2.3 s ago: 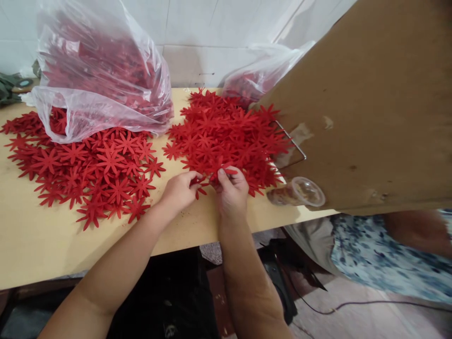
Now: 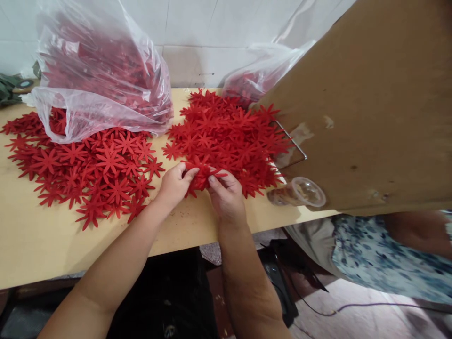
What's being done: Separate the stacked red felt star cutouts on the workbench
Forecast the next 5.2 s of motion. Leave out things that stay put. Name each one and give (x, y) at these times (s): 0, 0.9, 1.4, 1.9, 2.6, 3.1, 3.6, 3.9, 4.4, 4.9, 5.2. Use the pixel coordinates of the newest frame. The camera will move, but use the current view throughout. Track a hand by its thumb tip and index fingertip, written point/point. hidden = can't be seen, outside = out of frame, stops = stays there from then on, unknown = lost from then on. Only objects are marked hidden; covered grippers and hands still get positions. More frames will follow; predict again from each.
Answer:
left hand: (198, 168)/(192, 177) (204, 174)/(204, 170) (208, 177)/(208, 176) (201, 171)/(197, 176) (202, 176)/(200, 178) (201, 175)/(201, 168) (200, 174)/(199, 173) (202, 169)/(192, 178) (198, 174)/(196, 173) (203, 175)/(197, 177) (204, 172)/(196, 176)
right hand: (210, 178)/(212, 176) (214, 171)/(215, 170) (215, 173)/(206, 186) (210, 175)/(209, 163) (207, 175)/(208, 170) (226, 169)/(223, 177) (216, 171)/(220, 169) (227, 168)/(222, 180) (216, 172)/(216, 171) (219, 172)/(219, 170) (228, 174)/(226, 170)

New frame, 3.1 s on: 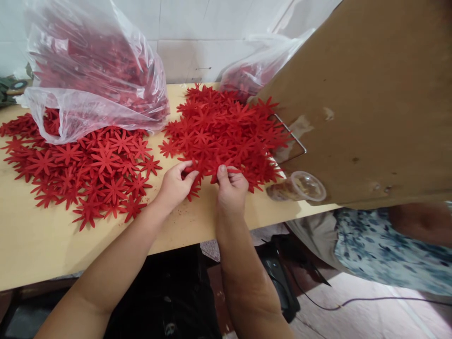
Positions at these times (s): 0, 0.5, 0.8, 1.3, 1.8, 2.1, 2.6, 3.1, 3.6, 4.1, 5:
left hand: (197, 172)/(197, 165) (197, 172)/(196, 171) (198, 167)/(189, 176) (195, 171)/(193, 171) (199, 172)/(193, 175) (200, 169)/(193, 173) (199, 171)/(201, 170) (193, 168)/(191, 168) (196, 171)/(193, 176) (198, 167)/(188, 180) (202, 172)/(201, 174)
right hand: (223, 165)/(221, 174) (213, 168)/(217, 166) (224, 165)/(219, 177) (213, 169)/(213, 168) (216, 169)/(216, 167) (225, 171)/(222, 167) (206, 172)/(206, 169) (221, 168)/(222, 167) (222, 168)/(222, 163) (210, 175)/(209, 169) (214, 170)/(214, 167)

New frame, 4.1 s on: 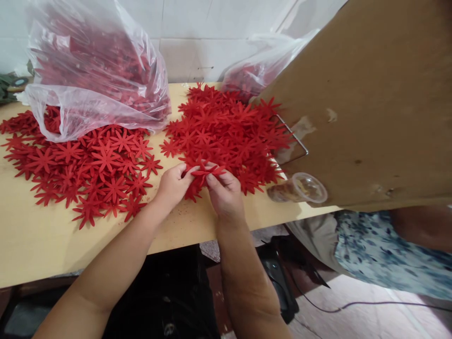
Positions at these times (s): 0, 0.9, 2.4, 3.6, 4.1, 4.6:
left hand: (199, 167)/(188, 179) (203, 172)/(201, 174) (208, 176)/(205, 162) (204, 171)/(203, 163) (187, 163)/(191, 159) (207, 177)/(207, 167)
right hand: (211, 175)/(210, 169) (215, 170)/(214, 167) (209, 171)/(206, 177) (213, 170)/(215, 182) (212, 172)/(212, 172) (214, 169)/(214, 181)

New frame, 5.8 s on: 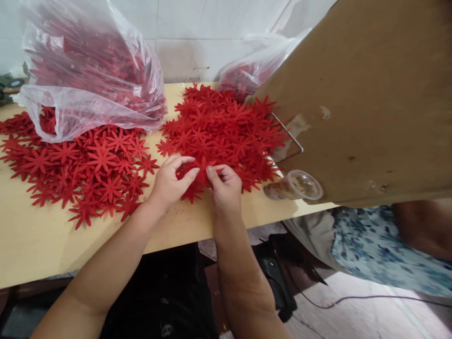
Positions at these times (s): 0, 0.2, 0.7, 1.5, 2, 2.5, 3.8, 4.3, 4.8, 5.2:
stack of red felt star cutouts: (201, 173) (202, 173) (197, 173) (181, 178) (245, 114) hidden hidden hidden hidden hidden
left hand: (197, 171)/(196, 162) (199, 174)/(198, 168) (188, 167)/(190, 162) (172, 159)/(176, 154) (171, 157)/(174, 152) (146, 147)/(147, 142) (172, 151)/(174, 139) unknown
right hand: (208, 167)/(211, 173) (207, 169)/(207, 174) (203, 171)/(208, 172) (185, 187)/(176, 177) (244, 122)/(242, 115) (201, 128)/(204, 120) (170, 144)/(173, 138) (141, 164)/(145, 139) (140, 163)/(147, 140) (158, 164)/(166, 142)

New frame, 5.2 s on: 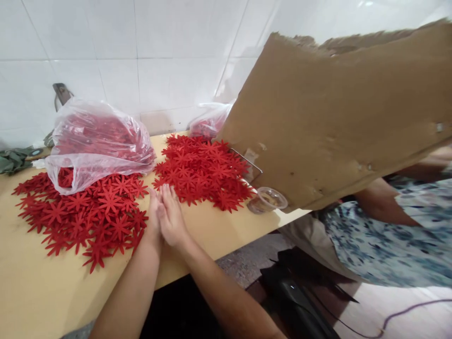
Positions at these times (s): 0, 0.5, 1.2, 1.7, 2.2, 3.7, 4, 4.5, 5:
right hand: (160, 200)/(163, 182) (142, 203)/(147, 181) (154, 185)/(157, 176) (151, 186)/(157, 175) (150, 192)/(158, 177) (260, 189)/(271, 191) (260, 197)/(266, 203) (252, 196)/(263, 200) (253, 194)/(266, 199)

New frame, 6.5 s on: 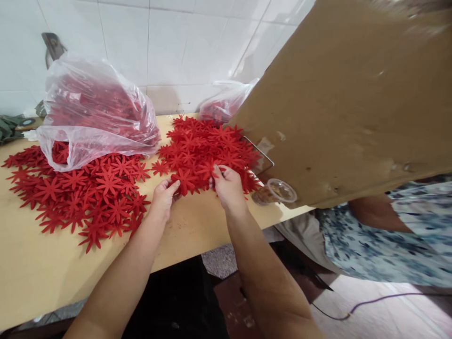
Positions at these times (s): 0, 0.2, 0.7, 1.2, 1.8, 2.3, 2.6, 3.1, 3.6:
red felt star cutout: (208, 170) (204, 173) (202, 167) (222, 142) (228, 131) (222, 133) (228, 132) (223, 132) (221, 136)
right hand: (211, 163)/(212, 176) (206, 165)/(210, 179) (207, 168)/(209, 162) (218, 151)/(225, 144) (227, 127)/(230, 133) (223, 123)/(228, 130) (231, 121)/(236, 132) (219, 135)/(230, 131) (226, 127)/(229, 130)

